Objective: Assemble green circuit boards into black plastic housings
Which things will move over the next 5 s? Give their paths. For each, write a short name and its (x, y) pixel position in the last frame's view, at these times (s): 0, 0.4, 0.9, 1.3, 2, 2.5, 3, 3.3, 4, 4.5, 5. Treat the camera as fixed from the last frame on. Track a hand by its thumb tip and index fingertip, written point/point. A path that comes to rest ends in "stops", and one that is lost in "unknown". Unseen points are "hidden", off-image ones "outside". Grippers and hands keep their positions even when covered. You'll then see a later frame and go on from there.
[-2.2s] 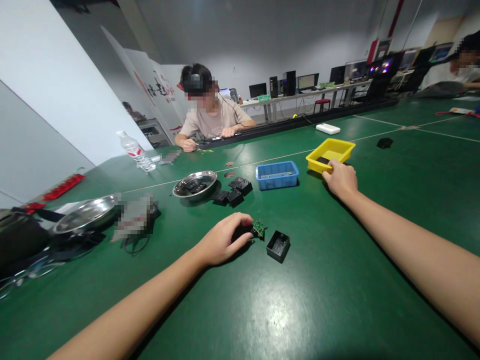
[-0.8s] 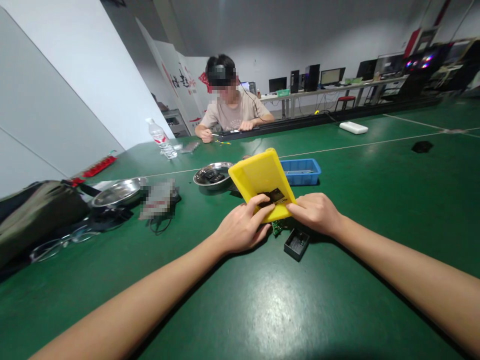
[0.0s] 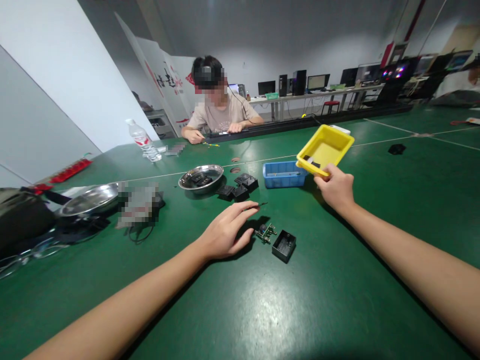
yellow plastic tray: (325, 151) (347, 166) (343, 168) stops
green circuit board: (265, 233) (265, 233) (265, 233) (267, 228) (273, 227) (273, 227) (272, 220) (282, 212) stops
black plastic housing: (283, 246) (283, 246) (283, 246) (283, 246) (283, 250) (263, 236) (257, 225) (258, 226) (255, 218) (258, 223) (256, 225)
flat black plastic lid: (261, 205) (261, 209) (267, 214) (290, 198) (296, 195) stops
left hand: (250, 229)/(261, 212) (254, 232)/(261, 205) (259, 242)/(272, 222) (258, 236)/(266, 228) (258, 234)/(263, 228) (261, 248)/(265, 223) (253, 232)/(262, 217) (251, 232)/(261, 215) (261, 238)/(244, 230) (259, 233)/(255, 216) (258, 232)/(256, 219)
right hand: (316, 177)/(319, 180) (331, 175)/(334, 177) (278, 216)/(268, 211) (292, 203)/(287, 207) (285, 239)/(299, 239) (268, 225)/(282, 237) (273, 226)/(262, 213) (280, 217)/(276, 212) (284, 215)/(277, 210) stops

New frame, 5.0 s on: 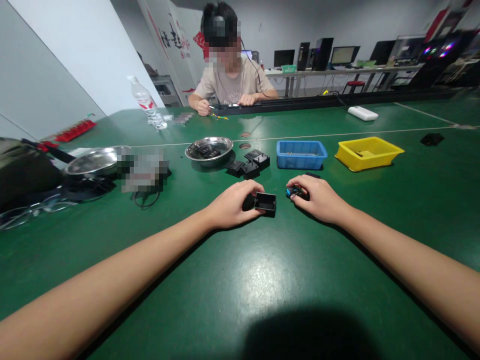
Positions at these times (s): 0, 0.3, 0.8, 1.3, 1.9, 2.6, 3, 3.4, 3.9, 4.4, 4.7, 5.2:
green circuit board: (294, 192) (294, 192) (293, 192) (293, 192) (293, 193) (291, 197) (284, 195) (285, 196) (286, 197) (287, 195) (287, 196) (286, 199)
right hand: (293, 196)/(287, 191) (295, 197)/(286, 188) (295, 198)/(286, 187) (295, 198)/(286, 187) (295, 198)/(286, 186) (300, 201)/(284, 190) (287, 201)/(285, 191) (289, 194)/(291, 192) (293, 197)/(296, 196) (291, 199)/(297, 198) (291, 201)/(297, 199) (291, 207)/(296, 206)

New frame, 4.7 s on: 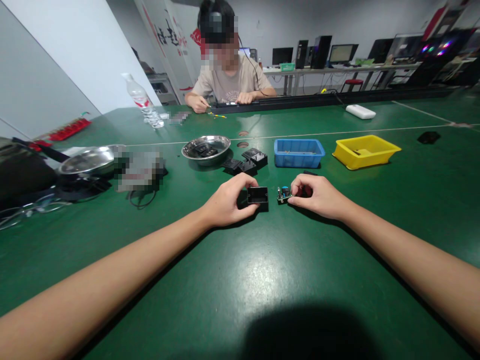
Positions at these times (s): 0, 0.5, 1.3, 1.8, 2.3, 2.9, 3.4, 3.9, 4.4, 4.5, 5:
right hand: (289, 200)/(295, 198) (288, 206)/(294, 205) (288, 207)/(297, 204) (287, 202)/(291, 200) (287, 194)/(290, 197) (288, 196)/(291, 195) (295, 184)/(297, 191) stops

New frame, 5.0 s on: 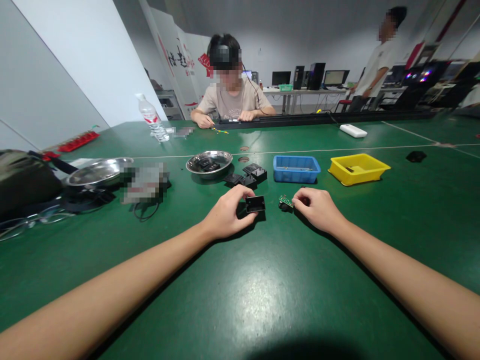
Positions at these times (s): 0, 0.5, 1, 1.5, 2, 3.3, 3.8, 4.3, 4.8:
green circuit board: (286, 202) (287, 202) (287, 202) (307, 179) (302, 181) (286, 204) stops
right hand: (294, 201)/(295, 207) (294, 201)/(295, 207) (295, 199)/(296, 206) (306, 189)/(307, 189) (304, 189)/(306, 192) (293, 201)/(293, 202) (295, 202)/(292, 204) stops

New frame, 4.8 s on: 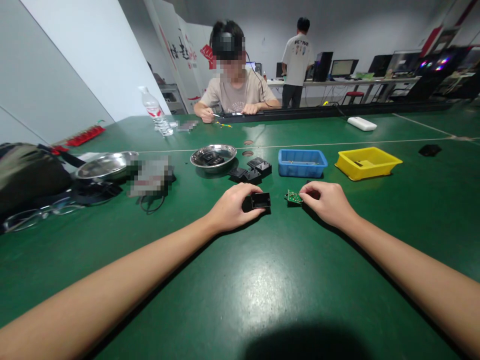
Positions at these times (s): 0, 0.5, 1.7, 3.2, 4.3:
green circuit board: (294, 198) (285, 200) (271, 209) (265, 200) (270, 200)
black plastic housing: (260, 201) (262, 203) (270, 212) (265, 204) (269, 203)
flat black plastic lid: hidden hidden (312, 186) (294, 192) (276, 203)
left hand: (263, 209)/(262, 196) (263, 210)/(267, 198) (272, 218)/(275, 204) (268, 211)/(267, 196) (271, 213)/(272, 195)
right hand: (302, 194)/(300, 199) (294, 196)/(293, 202) (281, 205)/(280, 210) (297, 188)/(293, 189) (282, 214)/(280, 199)

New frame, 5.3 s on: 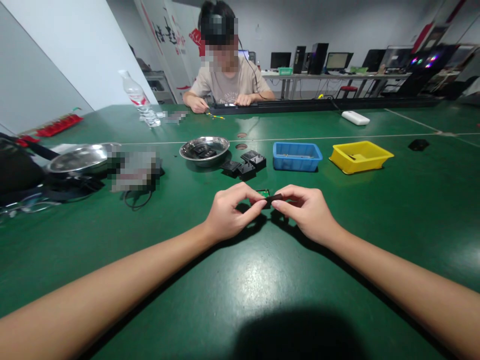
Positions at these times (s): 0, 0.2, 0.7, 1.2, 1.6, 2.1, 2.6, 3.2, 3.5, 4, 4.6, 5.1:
black plastic housing: (263, 197) (263, 197) (264, 202) (266, 204) (266, 204) (270, 206) (270, 206) (270, 206) (270, 207) (272, 206) (278, 177) (263, 168)
flat black plastic lid: (273, 200) (279, 197) (285, 188) (274, 200) (270, 197) (270, 200) (270, 201) (270, 202) (270, 203) (272, 201) (278, 173) (263, 165)
left hand: (264, 201)/(262, 205) (268, 209)/(266, 212) (264, 207)/(261, 196) (268, 211)/(271, 190) (267, 207)/(264, 191) (266, 207)/(264, 200) (267, 209)/(265, 200) (267, 209)/(265, 201) (266, 211)/(266, 198) (264, 210)/(268, 204) (257, 202)/(258, 200) (214, 169)/(207, 156)
right hand: (271, 204)/(272, 203) (273, 198)/(276, 199) (283, 190)/(279, 178) (278, 202)/(266, 186) (275, 207)/(272, 192) (277, 207)/(278, 203) (277, 209)/(282, 206) (277, 210)/(280, 205) (279, 214)/(275, 204) (278, 208)/(279, 207) (276, 182)/(275, 177) (273, 190)/(264, 177)

